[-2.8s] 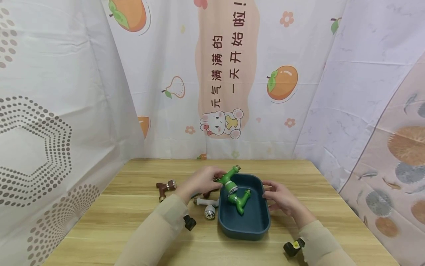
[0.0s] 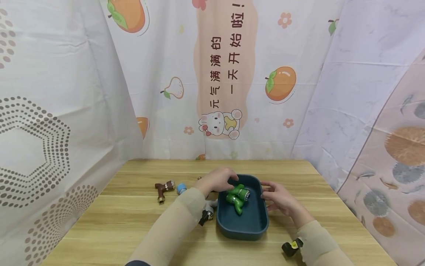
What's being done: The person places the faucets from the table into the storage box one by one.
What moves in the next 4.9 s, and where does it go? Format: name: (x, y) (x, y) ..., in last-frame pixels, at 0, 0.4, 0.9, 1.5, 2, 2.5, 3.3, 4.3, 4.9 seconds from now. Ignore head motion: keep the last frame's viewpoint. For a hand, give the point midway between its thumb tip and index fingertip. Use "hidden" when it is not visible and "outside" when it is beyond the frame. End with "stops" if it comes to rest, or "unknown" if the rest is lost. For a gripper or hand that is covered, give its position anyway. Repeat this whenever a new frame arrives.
left hand: (235, 186) (232, 183) (225, 176) (215, 171) (204, 168) (193, 166) (175, 168) (169, 178) (169, 183)

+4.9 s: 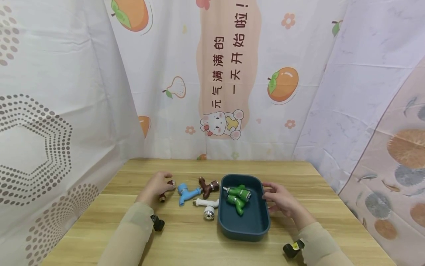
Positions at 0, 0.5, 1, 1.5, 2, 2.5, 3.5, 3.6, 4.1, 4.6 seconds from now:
brown faucet: (167, 189) (167, 186) (167, 185) (167, 185) (168, 184) (167, 181) (172, 174) (172, 174) (177, 172) (184, 170)
left hand: (170, 182) (170, 187) (170, 187) (170, 187) (171, 185) (170, 181) (176, 174) (176, 174) (181, 171) (188, 169)

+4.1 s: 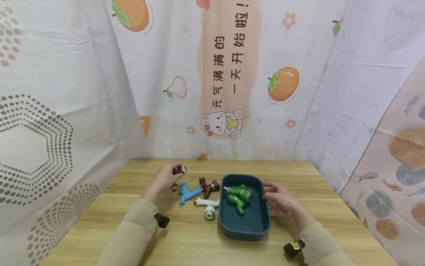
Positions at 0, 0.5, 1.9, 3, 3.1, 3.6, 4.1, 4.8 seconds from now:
brown faucet: (177, 171) (185, 170) (212, 171) (231, 181) (232, 182) (235, 190) (237, 196) (238, 205)
left hand: (181, 171) (189, 169) (217, 171) (237, 182) (239, 184) (243, 192) (244, 199) (244, 209)

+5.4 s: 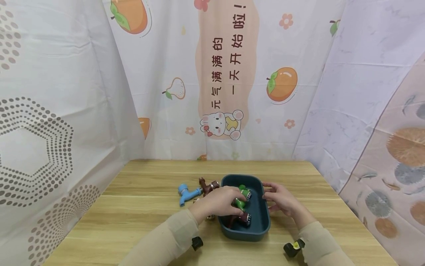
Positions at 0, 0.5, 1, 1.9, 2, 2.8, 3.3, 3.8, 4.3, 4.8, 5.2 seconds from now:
left hand: (244, 210) (242, 203) (238, 194) (211, 176) (209, 175) (196, 173) (191, 174) (187, 177) (187, 181) (188, 186) (187, 188)

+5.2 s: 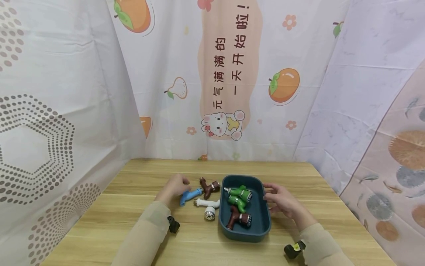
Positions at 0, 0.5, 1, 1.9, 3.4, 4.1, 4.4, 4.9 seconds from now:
blue faucet: (189, 195) (189, 195) (189, 195) (188, 190) (187, 175) (190, 173) (192, 173) (197, 173)
left hand: (188, 188) (187, 187) (187, 186) (184, 182) (182, 166) (185, 164) (188, 165) (193, 164)

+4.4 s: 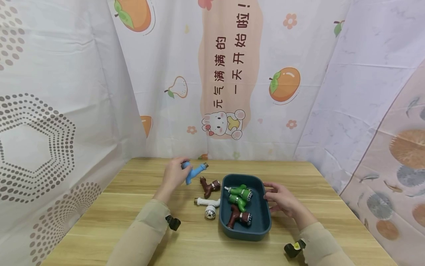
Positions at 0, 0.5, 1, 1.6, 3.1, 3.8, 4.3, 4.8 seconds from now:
blue faucet: (193, 172) (197, 172) (203, 171) (210, 171) (235, 172) (242, 178) (242, 182) (240, 183)
left hand: (189, 164) (194, 163) (200, 162) (209, 162) (235, 165) (242, 171) (243, 175) (243, 175)

